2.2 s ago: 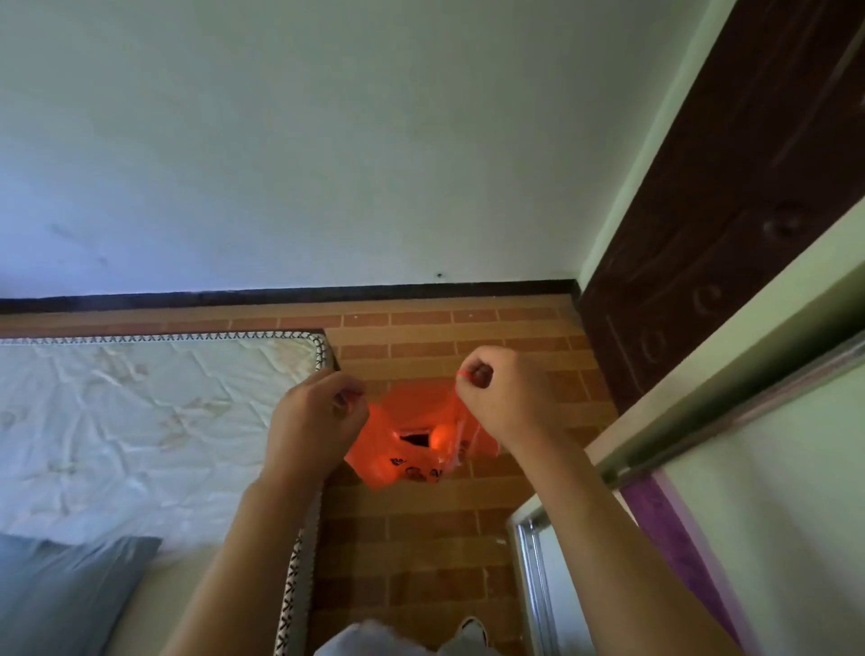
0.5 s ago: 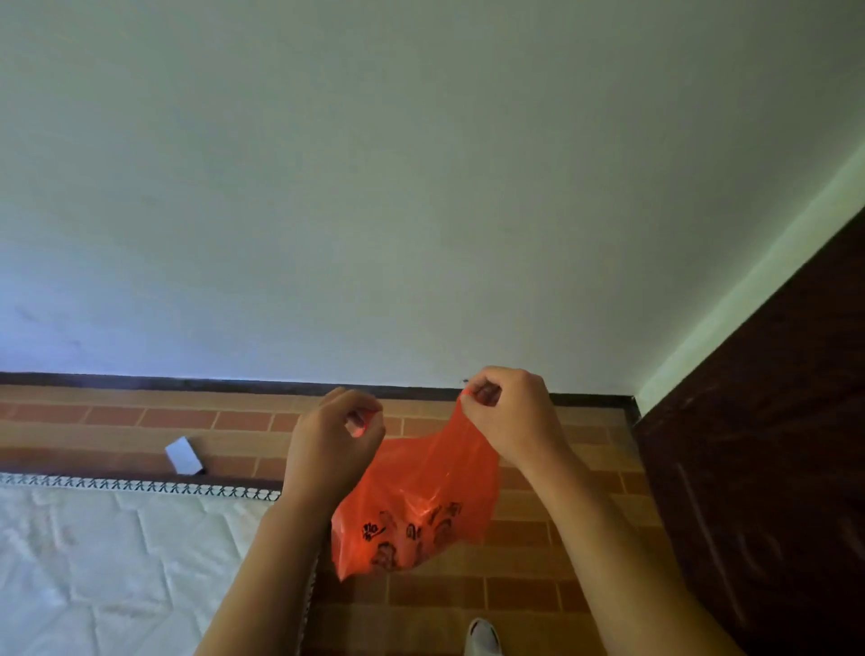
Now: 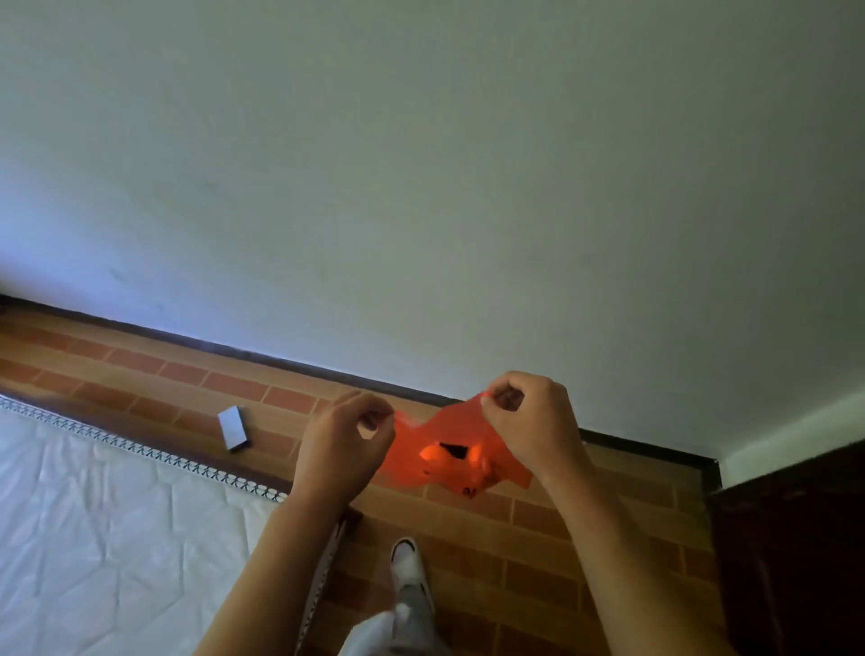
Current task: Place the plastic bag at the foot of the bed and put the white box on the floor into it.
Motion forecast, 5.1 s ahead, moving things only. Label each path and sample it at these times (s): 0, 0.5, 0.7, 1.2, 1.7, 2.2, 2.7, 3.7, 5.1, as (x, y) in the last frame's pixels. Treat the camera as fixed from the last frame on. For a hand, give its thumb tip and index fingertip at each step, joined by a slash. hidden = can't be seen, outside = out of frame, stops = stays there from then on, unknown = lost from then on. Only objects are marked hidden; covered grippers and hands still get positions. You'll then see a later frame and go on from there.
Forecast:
red plastic bag: (446, 450) (423, 327) (409, 298) (356, 250) (294, 276) (232, 256) (148, 284) (230, 368) (276, 405)
left hand: (388, 423)/(393, 420) (393, 303)/(396, 297) (369, 287)/(372, 281) (314, 264)/(317, 251) (251, 283)/(250, 271) (177, 268)/(174, 259) (144, 315)/(133, 306) (226, 389)/(222, 385) (282, 413)/(257, 406)
right hand: (485, 397)/(485, 401) (457, 279)/(455, 279) (433, 258)/(431, 256) (367, 212)/(366, 212) (298, 234)/(299, 234) (233, 223)/(228, 222) (181, 264)/(178, 262) (247, 354)/(244, 352) (290, 414)/(265, 401)

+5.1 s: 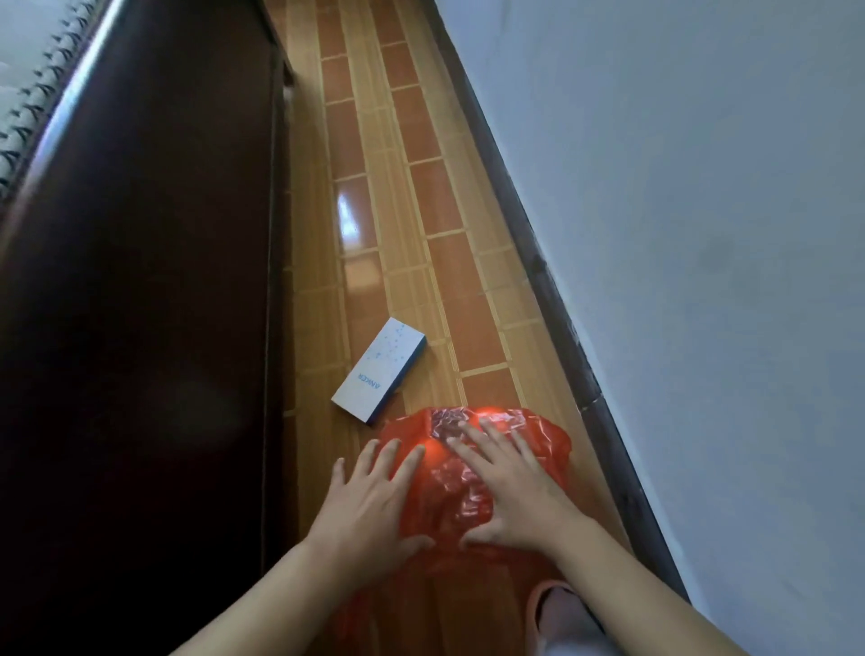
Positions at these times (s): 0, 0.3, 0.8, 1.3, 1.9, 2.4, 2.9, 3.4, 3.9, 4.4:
red plastic bag: (457, 480) (452, 483) (473, 462) (464, 454) (467, 440) (473, 423) (472, 442) (492, 456) (485, 468) (469, 470)
left hand: (441, 532)/(423, 432) (410, 551)/(420, 455) (457, 492)/(472, 436) (408, 434)/(424, 383) (414, 413)/(421, 374) (422, 445)/(427, 371) (441, 435)/(432, 387) (455, 479)/(445, 407) (445, 492)/(444, 409) (454, 474)/(429, 396)
right hand: (457, 536)/(452, 429) (474, 519)/(456, 446) (503, 429)/(492, 396) (478, 487)/(458, 449) (476, 480)/(456, 434) (519, 413)/(492, 369) (533, 434)/(514, 375) (474, 543)/(466, 487) (482, 495)/(477, 443) (482, 441)/(494, 385)

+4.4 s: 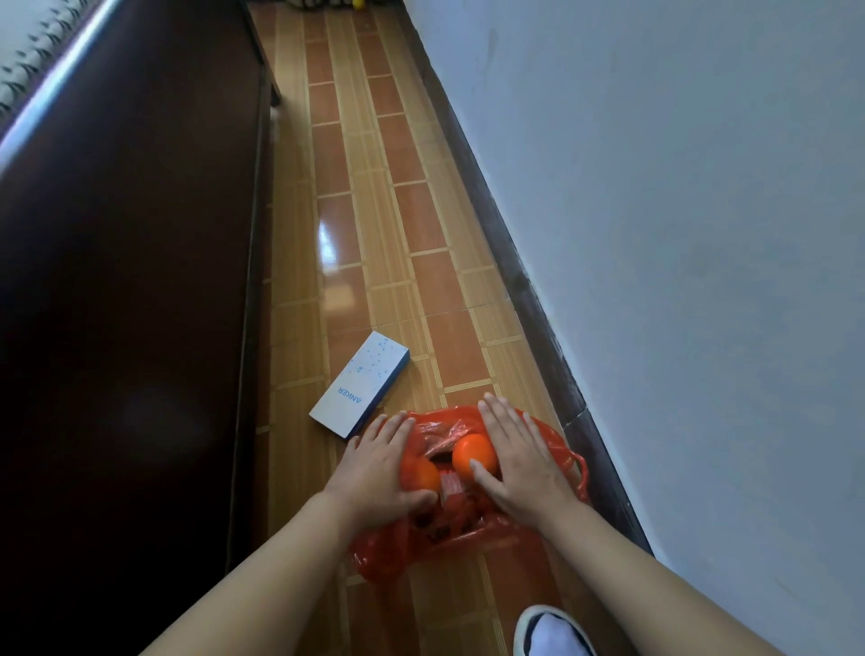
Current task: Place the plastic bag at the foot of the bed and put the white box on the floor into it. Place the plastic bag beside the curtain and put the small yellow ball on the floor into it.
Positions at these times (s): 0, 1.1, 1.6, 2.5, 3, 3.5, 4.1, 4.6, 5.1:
red plastic bag: (456, 487) (440, 490) (431, 498) (440, 475) (441, 451) (439, 450) (421, 453) (420, 476) hidden
white and blue box: (359, 384) (370, 368) (467, 432) (462, 444) (420, 455) (425, 457) (412, 449) (406, 466) hidden
left hand: (440, 491)/(415, 410) (353, 462)/(335, 433) (409, 503)/(376, 506) (382, 446)/(376, 461) (387, 424)/(384, 437) (393, 434)/(392, 433) (359, 438)/(370, 431) (269, 493)/(298, 464) unknown
right hand: (469, 456)/(481, 398) (396, 388)/(380, 344) (491, 484)/(505, 416) (489, 488)/(489, 419) (437, 483)/(444, 439) (507, 421)/(519, 391) (481, 421)/(479, 410) (548, 421)/(532, 410) unknown

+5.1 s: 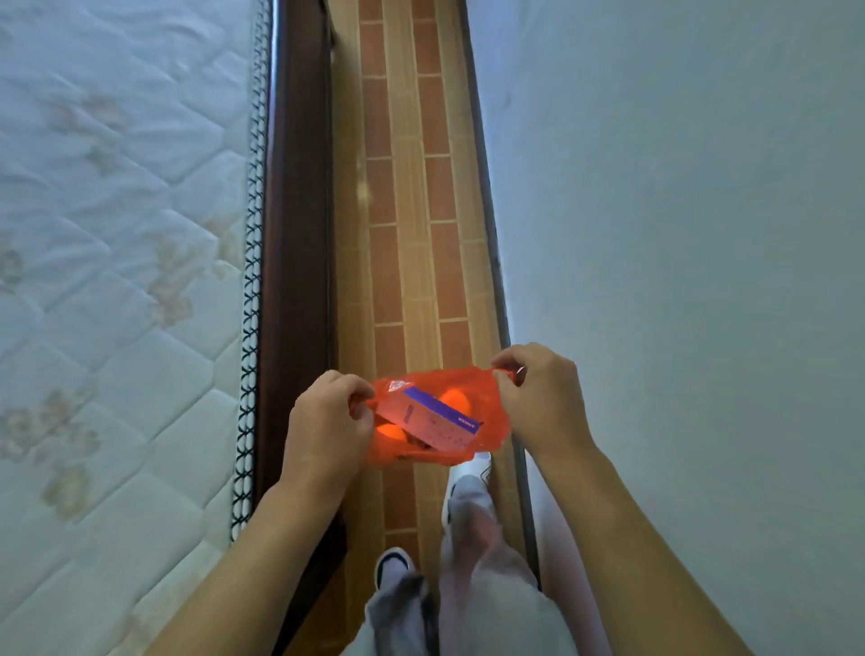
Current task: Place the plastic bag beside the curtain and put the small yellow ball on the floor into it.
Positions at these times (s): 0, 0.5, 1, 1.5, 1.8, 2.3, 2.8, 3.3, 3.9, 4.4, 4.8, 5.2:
red plastic bag: (435, 417) (439, 535) hidden hidden hidden outside outside outside outside outside outside outside
white and blue box: (428, 417) (425, 618) hidden hidden hidden hidden outside outside outside outside outside outside
left hand: (357, 410)/(373, 396) (160, 551)/(189, 514) unknown
right hand: (505, 370)/(491, 364) (740, 420)/(690, 389) unknown

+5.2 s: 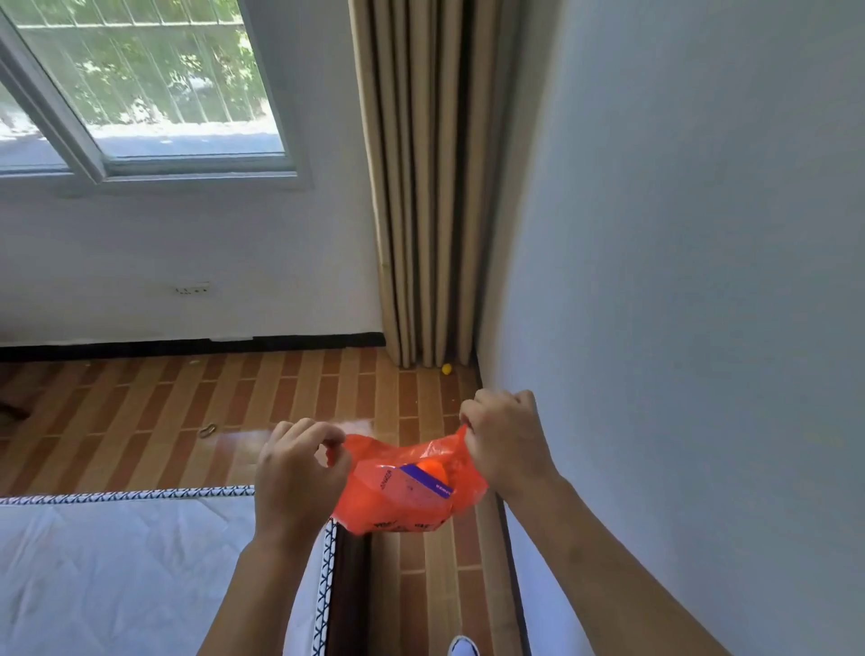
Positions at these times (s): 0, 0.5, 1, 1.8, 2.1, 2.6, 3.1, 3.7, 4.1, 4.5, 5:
red plastic bag: (408, 483) (396, 400) (388, 304) (392, 295) (395, 323) (407, 363) (412, 382) (411, 394) (415, 398) (415, 393) (414, 400)
white and blue box: (412, 488) (361, 330) (345, 232) (381, 221) (392, 268) (401, 325) (404, 355) (404, 370) (412, 370) stops
left hand: (336, 453)/(341, 452) (343, 359)/(347, 353) (345, 298)/(347, 289) (357, 298)/(358, 292) (367, 333)/(368, 328) (378, 370)/(381, 364) (393, 378)/(394, 373) (395, 391)/(398, 385) (389, 395)/(388, 388) (402, 393)/(400, 374) (410, 406)/(400, 387)
right hand: (471, 425)/(469, 433) (451, 343)/(447, 345) (440, 280)/(436, 280) (429, 281)/(424, 281) (428, 317)/(424, 316) (434, 349)/(431, 348) (428, 368)/(426, 366) (421, 394)/(421, 388) (433, 397)/(433, 390) (431, 393)/(428, 387) (413, 399)/(413, 382)

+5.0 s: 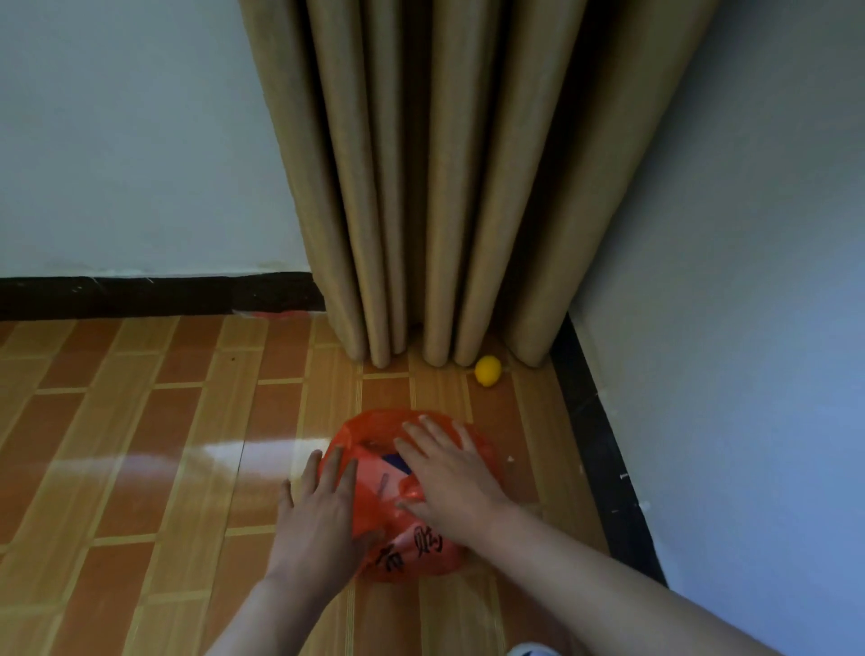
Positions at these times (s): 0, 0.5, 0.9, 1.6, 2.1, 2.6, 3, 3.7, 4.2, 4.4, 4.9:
red plastic bag: (403, 494) (410, 493) (397, 498) (416, 493) (432, 507) (440, 504) (433, 498) (422, 506) (428, 510) stops
small yellow ball: (488, 369) (488, 369) (488, 369) (488, 369) (488, 369) (488, 369) (485, 365) (476, 406) (384, 547) (378, 597) (378, 597)
left hand: (388, 518)/(353, 444) (388, 501)/(350, 448) (410, 489)/(371, 425) (417, 513)/(378, 445) (384, 519)/(360, 454) (348, 520)/(364, 455) (342, 508)/(346, 434) (333, 507)/(330, 447) (355, 508)/(364, 466) (349, 502)/(359, 459) (371, 503)/(381, 465)
right hand: (397, 492)/(397, 427) (443, 528)/(457, 436) (409, 462)/(402, 417) (442, 541)/(450, 433) (460, 617)/(479, 495) (481, 424)/(488, 377) (504, 393)/(475, 358) (488, 420)/(483, 384) (414, 541)/(411, 493) (437, 523)/(429, 481) (505, 504)/(511, 462)

